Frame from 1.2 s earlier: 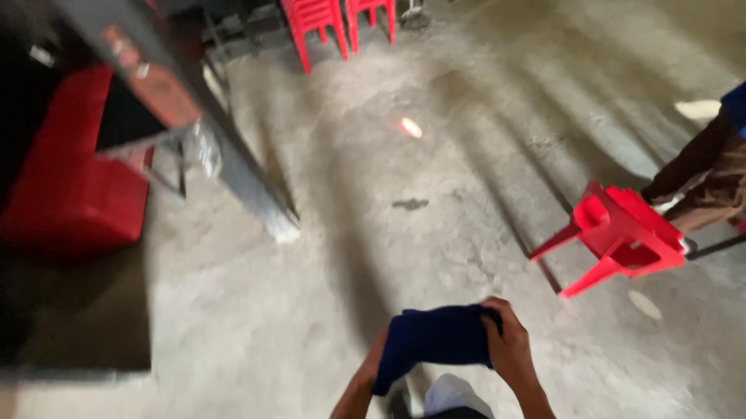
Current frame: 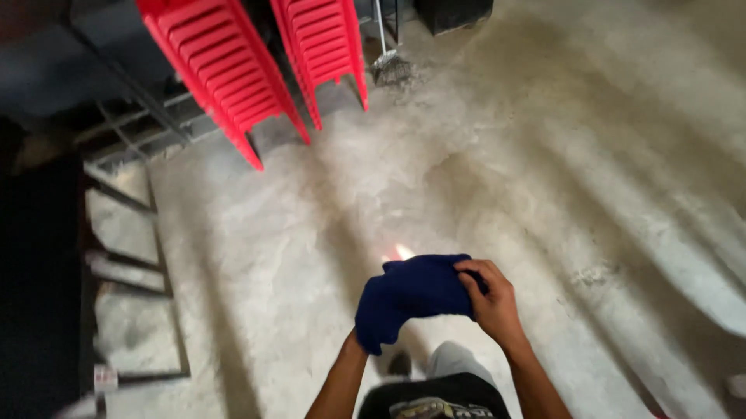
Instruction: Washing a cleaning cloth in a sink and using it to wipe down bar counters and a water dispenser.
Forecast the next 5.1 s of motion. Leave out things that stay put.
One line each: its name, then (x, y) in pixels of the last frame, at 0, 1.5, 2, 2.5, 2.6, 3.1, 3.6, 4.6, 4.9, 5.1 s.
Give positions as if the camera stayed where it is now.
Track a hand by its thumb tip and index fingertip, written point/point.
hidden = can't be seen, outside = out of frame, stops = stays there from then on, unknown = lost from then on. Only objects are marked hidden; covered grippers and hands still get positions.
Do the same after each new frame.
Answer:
blue cleaning cloth: (414, 291) outside outside outside outside outside outside outside outside outside
string mop with pale handle: (384, 41) (384, 41) (384, 41) outside outside outside outside outside outside outside
left hand: (396, 324)/(401, 316) outside outside outside outside outside outside outside outside outside
right hand: (465, 281)/(462, 273) outside outside outside outside outside outside outside outside outside

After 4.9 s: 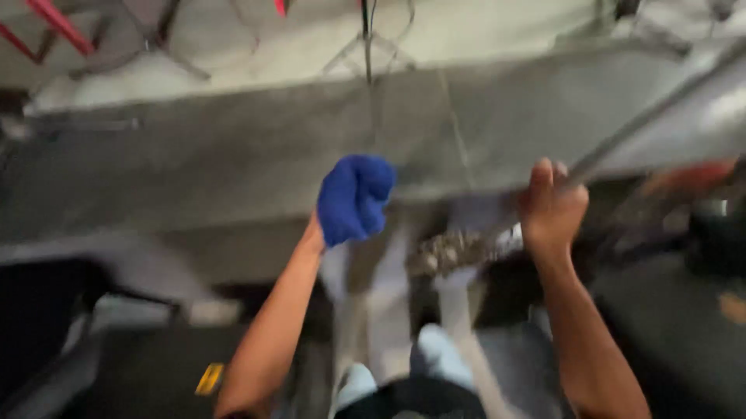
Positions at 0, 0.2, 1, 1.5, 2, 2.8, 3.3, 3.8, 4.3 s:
blue cleaning cloth: (354, 198) (352, 97) outside outside outside outside outside outside outside
string mop with pale handle: (554, 189) (582, 113) outside outside outside outside outside outside outside
left hand: (349, 176)/(375, 179) (345, 63)/(370, 82) outside outside outside outside outside outside outside
right hand: (547, 161)/(538, 190) (604, 40)/(590, 84) outside outside outside outside outside outside outside

